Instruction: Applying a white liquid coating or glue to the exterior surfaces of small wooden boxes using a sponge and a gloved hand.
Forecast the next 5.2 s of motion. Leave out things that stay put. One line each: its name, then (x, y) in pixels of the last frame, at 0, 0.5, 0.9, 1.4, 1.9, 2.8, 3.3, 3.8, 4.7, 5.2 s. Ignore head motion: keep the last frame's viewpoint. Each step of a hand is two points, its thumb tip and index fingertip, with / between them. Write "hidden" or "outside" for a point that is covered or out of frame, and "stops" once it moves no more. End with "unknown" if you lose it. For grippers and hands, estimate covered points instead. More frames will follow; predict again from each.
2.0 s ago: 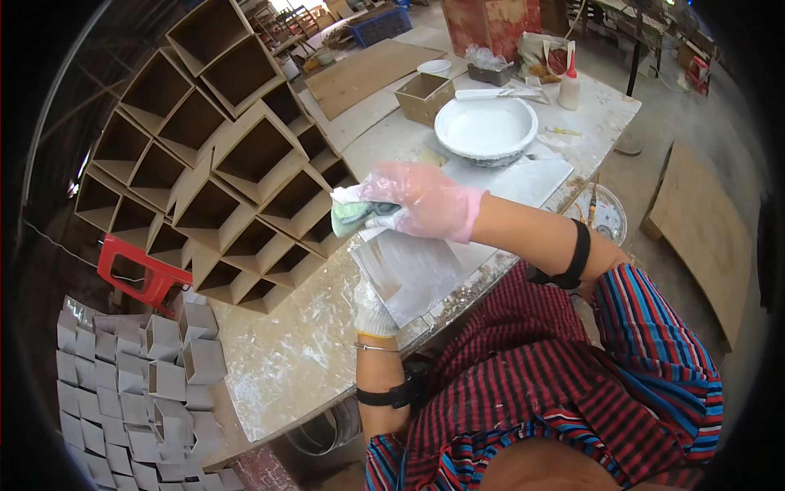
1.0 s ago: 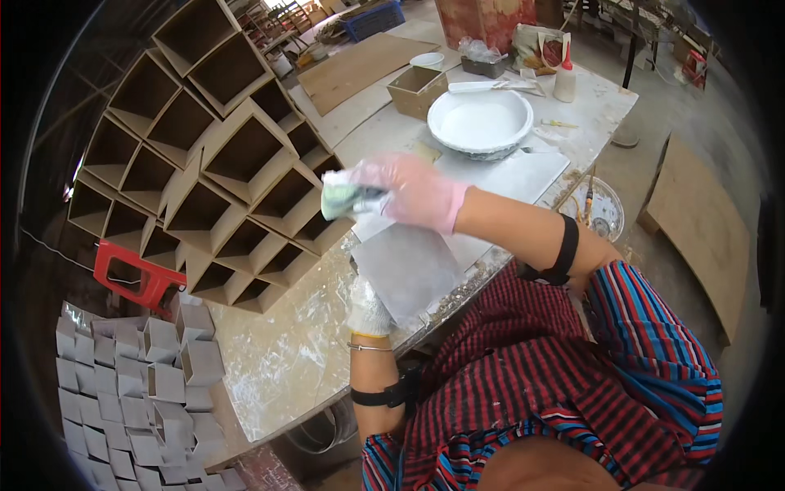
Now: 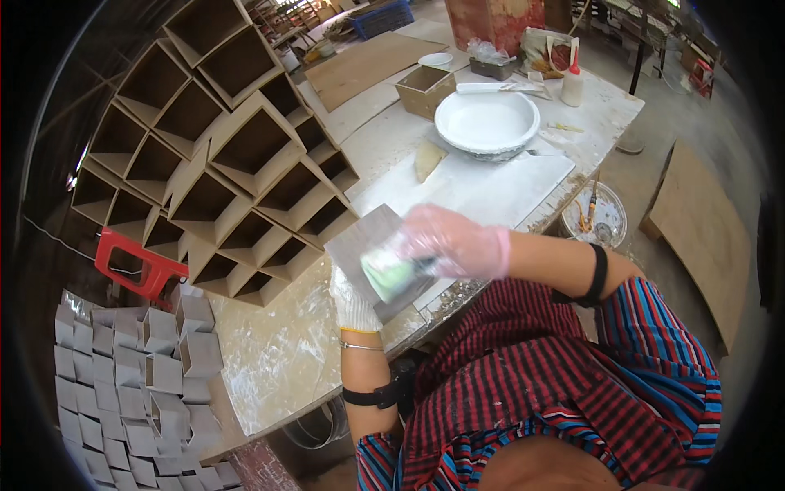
small wooden box: (378, 258) (377, 235) (375, 238) (371, 250) (373, 250) (395, 256) (405, 242) (350, 267) (354, 251) (348, 252)
rolled green sponge cloth: (392, 270) (372, 277) (389, 306) (401, 286) (400, 278) (373, 293) (432, 163) (491, 159) (397, 260) (396, 279)
left hand: (339, 244)/(362, 224) (331, 238)/(358, 216) (327, 241)/(360, 218) (348, 246)/(361, 228) (344, 248)/(358, 231) (377, 256)/(377, 248) (365, 254)/(372, 236) (344, 274)/(338, 258) (358, 259)/(347, 242) (372, 249)/(355, 235)
right hand: (415, 269)/(382, 255) (397, 259)/(354, 273) (407, 284)/(369, 300) (415, 267)/(378, 281) (419, 258)/(380, 267) (400, 272)/(366, 269) (430, 165)/(424, 134) (495, 160)/(492, 128) (423, 275)/(393, 258) (422, 280)/(391, 263)

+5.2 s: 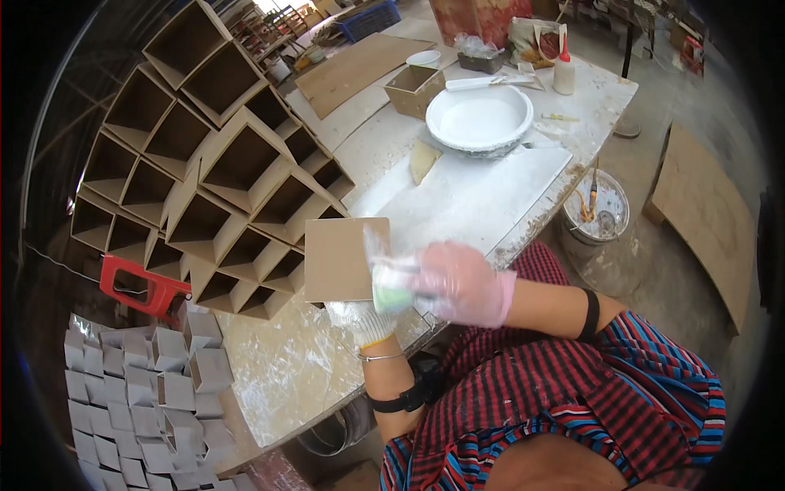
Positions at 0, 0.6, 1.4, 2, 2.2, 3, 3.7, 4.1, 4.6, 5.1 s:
small wooden box: (348, 259) (363, 254) (386, 265) (388, 276) (389, 244) (381, 267) (389, 253) (385, 255) (386, 255) (396, 276)
rolled green sponge cloth: (396, 285) (407, 213) (378, 205) (346, 252) (345, 299) (387, 225) (371, 273) (374, 318) (382, 324) (363, 284)
left hand: (373, 255)/(355, 241) (370, 268)/(360, 252) (400, 262)/(381, 243) (364, 256)/(364, 243) (369, 259)/(362, 244) (403, 262)/(371, 236) (361, 258)/(365, 243) (384, 264)/(375, 242) (387, 271)/(380, 254) (378, 283)/(376, 267)
right hand: (423, 284)/(389, 270) (427, 224)/(405, 193) (396, 229)/(375, 209) (366, 270)/(336, 253) (363, 296)/(341, 287) (409, 248)/(388, 234) (400, 288)/(376, 295) (389, 305)/(367, 310) (406, 313)/(384, 320) (385, 283)/(365, 283)

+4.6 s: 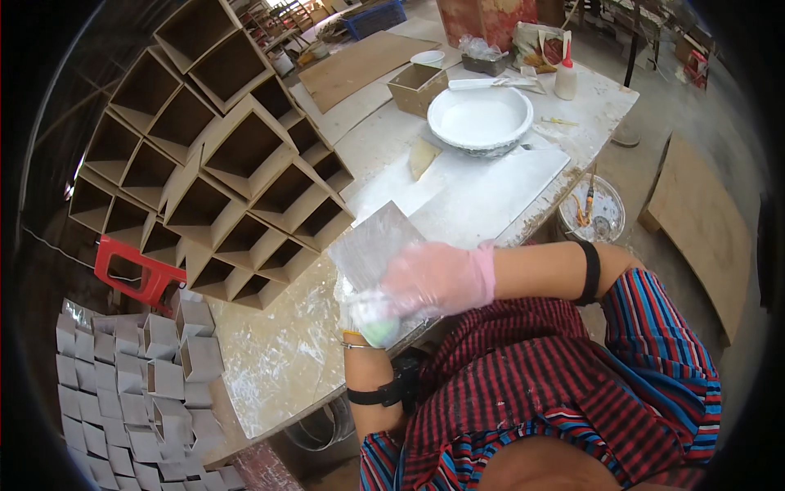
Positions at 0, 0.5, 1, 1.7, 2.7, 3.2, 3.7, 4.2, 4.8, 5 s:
small wooden box: (381, 250) (391, 272) (379, 266) (357, 265) (357, 226) (352, 252) (296, 302) (313, 299) (346, 263) (351, 262)
rolled green sponge cloth: (377, 317) (359, 276) (378, 211) (434, 279) (418, 168) (409, 191) (487, 185) (488, 193) (391, 301) (401, 228)
left hand: (382, 266)/(376, 249) (372, 278)/(371, 262) (392, 249)/(374, 226) (338, 263)/(342, 238) (344, 243)/(341, 227) (368, 247)/(347, 236) (314, 284)/(286, 274) (337, 280)/(309, 267) (374, 262)/(352, 246) (369, 259)/(352, 245)
right hand: (400, 307)/(378, 312) (380, 276)/(361, 275) (402, 234)/(368, 221) (450, 279)/(410, 263) (417, 156)/(408, 143) (406, 190)/(397, 162) (484, 178)/(477, 163) (488, 188)/(479, 175) (417, 294)/(382, 280) (415, 245)/(395, 230)

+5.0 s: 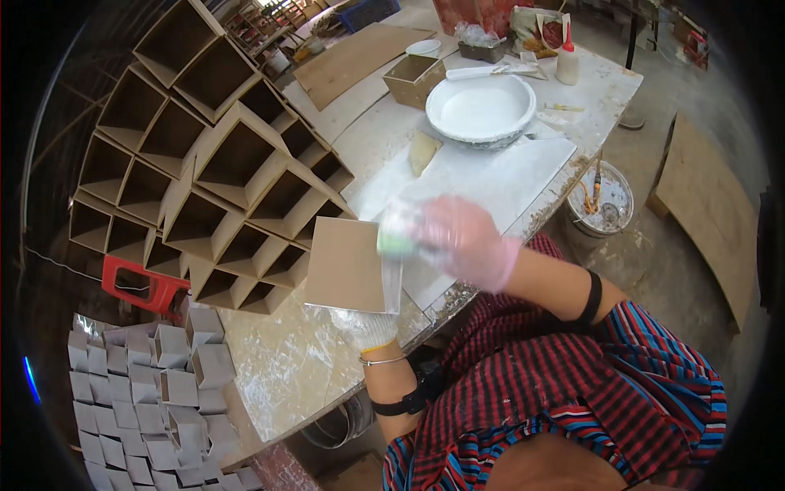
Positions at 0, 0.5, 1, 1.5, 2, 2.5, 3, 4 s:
small wooden box: (353, 265) (354, 260) (344, 278) (354, 277) (361, 265) (393, 245) (391, 252) (385, 246)
rolled green sponge cloth: (400, 233) (402, 291) (460, 92) (479, 108) (501, 85) (400, 199) (368, 252) (388, 299)
left hand: (371, 262)/(353, 248) (377, 257)/(361, 245) (362, 276)/(342, 260) (365, 272)/(349, 258) (343, 280)/(351, 260) (367, 245)/(375, 228) (395, 249)/(386, 230) (378, 261)/(379, 238)
right hand: (416, 249)/(393, 237) (419, 294)/(398, 281) (466, 107)/(459, 86) (494, 115)/(489, 108) (493, 79)/(493, 83) (413, 220)/(388, 194) (385, 263)/(355, 257) (410, 301)/(386, 301)

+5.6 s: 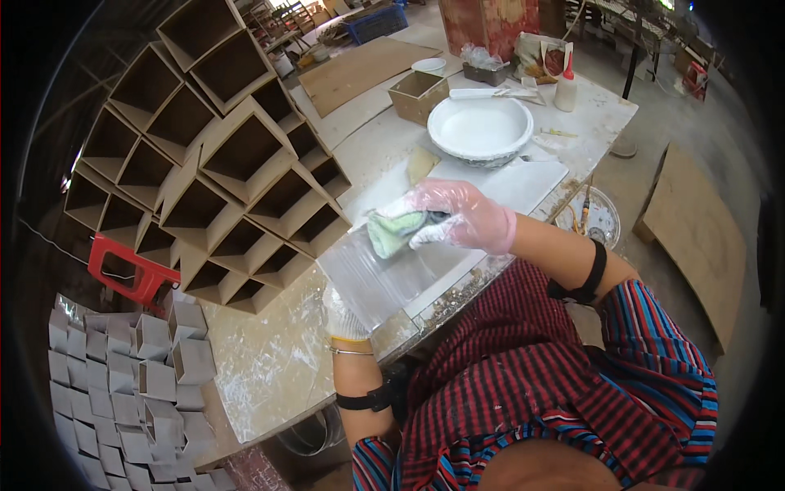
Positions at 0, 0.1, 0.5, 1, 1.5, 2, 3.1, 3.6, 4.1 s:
small wooden box: (374, 271) (388, 277) (372, 260) (395, 269) (395, 269) (375, 257) (374, 252) (392, 256) (370, 260)
rolled green sponge cloth: (399, 228) (379, 220) (405, 342) (339, 207) (364, 170) (377, 199) (370, 261) (351, 236) (391, 216)
left hand: (362, 268)/(362, 247) (366, 268)/(370, 248) (343, 255)/(359, 238) (375, 264)/(373, 243) (382, 271)/(374, 248) (354, 252)/(364, 225) (379, 239)/(380, 227) (355, 225)/(360, 215) (314, 250)/(346, 226)
right hand: (415, 246)/(386, 213) (398, 240)/(369, 207) (428, 338)/(384, 337) (356, 238)/(319, 213) (365, 186)/(344, 158) (382, 206)/(353, 175) (401, 277)/(373, 260) (378, 253)/(347, 232) (415, 241)/(388, 217)

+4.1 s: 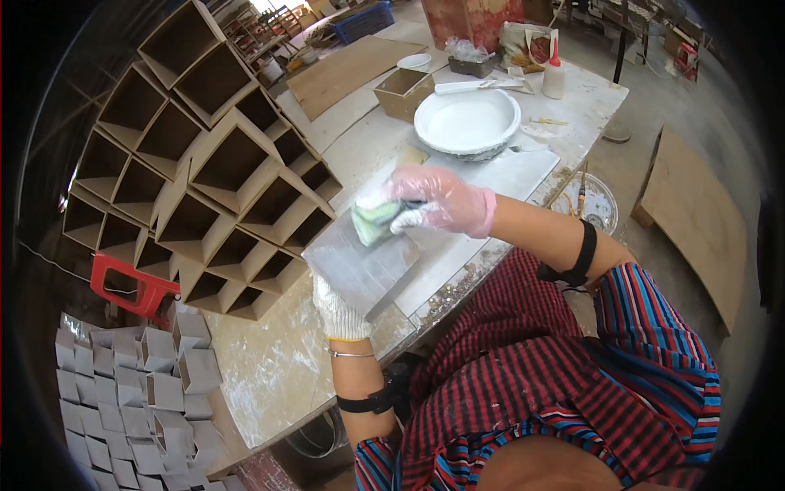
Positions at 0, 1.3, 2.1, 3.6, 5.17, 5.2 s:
small wooden box: (363, 261) (366, 254) (389, 254) (336, 265) (364, 262) (364, 261)
rolled green sponge cloth: (378, 217) (402, 323) (330, 247) (430, 210) (419, 349) (416, 347)
left hand: (307, 254)/(337, 229) (325, 249)/(354, 231) (344, 237)/(344, 225) (295, 280)/(305, 243) (350, 262)/(348, 239) (354, 264)/(352, 241)
right hand: (404, 241)/(374, 219) (415, 320)/(383, 307) (357, 266)/(327, 250) (433, 201)/(420, 176) (439, 343)/(406, 341) (436, 339)/(401, 334)

